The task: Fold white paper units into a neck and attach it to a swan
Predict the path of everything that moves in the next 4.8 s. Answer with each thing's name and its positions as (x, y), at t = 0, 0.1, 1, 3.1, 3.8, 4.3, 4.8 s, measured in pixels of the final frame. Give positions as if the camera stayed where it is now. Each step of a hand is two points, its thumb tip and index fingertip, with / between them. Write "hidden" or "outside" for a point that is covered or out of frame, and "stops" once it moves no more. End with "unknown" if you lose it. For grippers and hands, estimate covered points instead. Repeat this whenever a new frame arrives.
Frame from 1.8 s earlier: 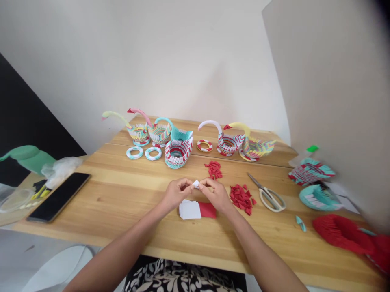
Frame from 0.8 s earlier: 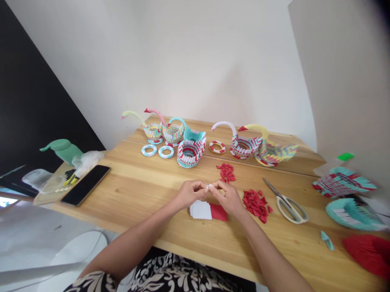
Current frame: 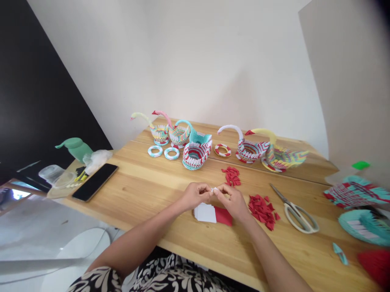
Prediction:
small white paper unit: (212, 191) (212, 191) (214, 149) (216, 174) (198, 158) hidden hidden
red, white and teal swan body: (197, 153) (197, 153) (193, 145) hidden hidden (194, 147) (201, 152)
left hand: (216, 194)/(211, 199) (215, 193)/(211, 198) (187, 157)/(181, 139) unknown
right hand: (214, 191)/(214, 196) (215, 190)/(214, 194) (217, 147)/(213, 151) (219, 172)/(214, 174) (201, 155)/(199, 161) (218, 146)/(216, 148) (226, 146)/(222, 151)

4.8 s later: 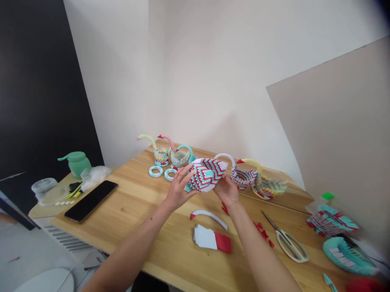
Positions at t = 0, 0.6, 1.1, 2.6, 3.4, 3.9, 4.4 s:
small white paper unit: hidden hidden hidden hidden (197, 197) (234, 204) (238, 212)
red, white and teal swan body: (205, 174) (196, 174) (195, 175) (129, 149) (172, 201) (172, 199) (182, 188)
left hand: (197, 190)/(195, 171) (190, 185)/(185, 166) (190, 188)/(184, 168) (113, 159)/(127, 152) (154, 210)/(151, 186) (162, 223)/(160, 190) unknown
right hand: (225, 171)/(222, 175) (210, 170)/(209, 172) (210, 173)/(208, 174) (245, 188)/(236, 187) (200, 195)/(197, 198) (236, 204)/(230, 203) (240, 211)/(236, 211)

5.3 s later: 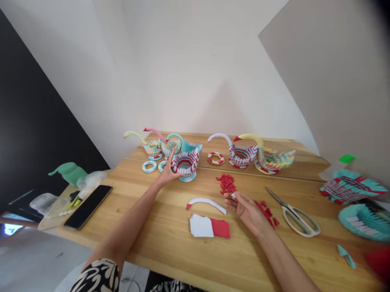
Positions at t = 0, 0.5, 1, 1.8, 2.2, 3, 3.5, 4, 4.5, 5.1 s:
small white paper unit: (233, 195) (219, 175) (211, 163) (213, 198) (215, 197) (213, 202) (212, 201) (214, 202) (212, 202) (169, 161)
left hand: (185, 175)/(176, 152) (174, 166)/(162, 150) (164, 171)/(158, 159) (211, 202)/(206, 208) (215, 198)/(211, 204) (212, 205)/(215, 205) (212, 200)/(209, 197) (211, 206)/(213, 195) (211, 202)/(214, 196) (170, 159)/(167, 160)
right hand: (236, 194)/(233, 195) (220, 174)/(221, 178) (212, 167)/(212, 170) (226, 192)/(215, 199) (219, 197)/(216, 196) (214, 202)/(214, 201) (216, 201)/(213, 198) (216, 202)/(214, 199) (215, 201)/(213, 198) (196, 171)/(194, 161)

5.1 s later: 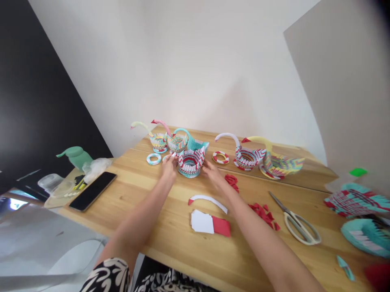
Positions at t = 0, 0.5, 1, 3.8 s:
red, white and teal swan body: (191, 162) (190, 173) (190, 177) (190, 177)
left hand: (175, 153)/(172, 154) (174, 166)/(172, 164) (165, 167)/(162, 167) unknown
right hand: (201, 168)/(199, 158) (200, 180)/(196, 169) (208, 165)/(209, 155) (229, 167)/(222, 162)

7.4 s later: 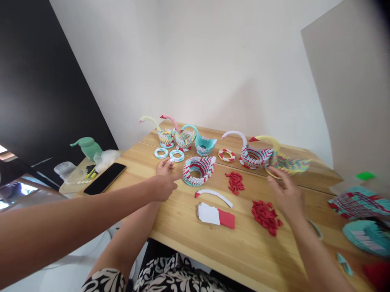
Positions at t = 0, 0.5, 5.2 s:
small white paper unit: (172, 160) (176, 161) (177, 187)
left hand: (173, 159)/(171, 158) (175, 165)/(175, 159) (165, 185)/(154, 187)
right hand: (269, 177)/(269, 168) (209, 179)/(214, 163) (219, 180)/(217, 169)

